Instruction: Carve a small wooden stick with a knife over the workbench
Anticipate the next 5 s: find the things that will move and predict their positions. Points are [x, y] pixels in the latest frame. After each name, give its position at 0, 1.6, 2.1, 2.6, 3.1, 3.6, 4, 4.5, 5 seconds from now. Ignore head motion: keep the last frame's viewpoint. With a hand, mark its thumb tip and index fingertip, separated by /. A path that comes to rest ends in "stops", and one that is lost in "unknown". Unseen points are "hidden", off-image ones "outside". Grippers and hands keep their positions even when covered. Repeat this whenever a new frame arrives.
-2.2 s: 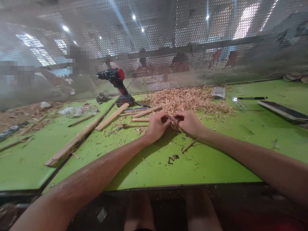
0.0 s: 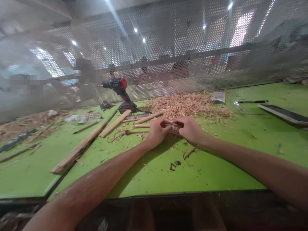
right hand: [176, 128]/[173, 131] [177, 126]/[174, 129] [173, 126]/[174, 130] [170, 126]/[175, 131] [178, 127]/[174, 130] [175, 125]/[174, 128] [175, 125]/[176, 130] [172, 122]/[174, 129] [176, 124]/[174, 129]

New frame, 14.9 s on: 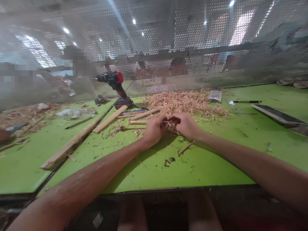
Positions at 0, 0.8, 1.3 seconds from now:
small thin wooden stick: [168, 123] [168, 122] [171, 117]
right hand: [170, 124]/[168, 126] [172, 124]/[169, 125] [174, 120]/[173, 122]

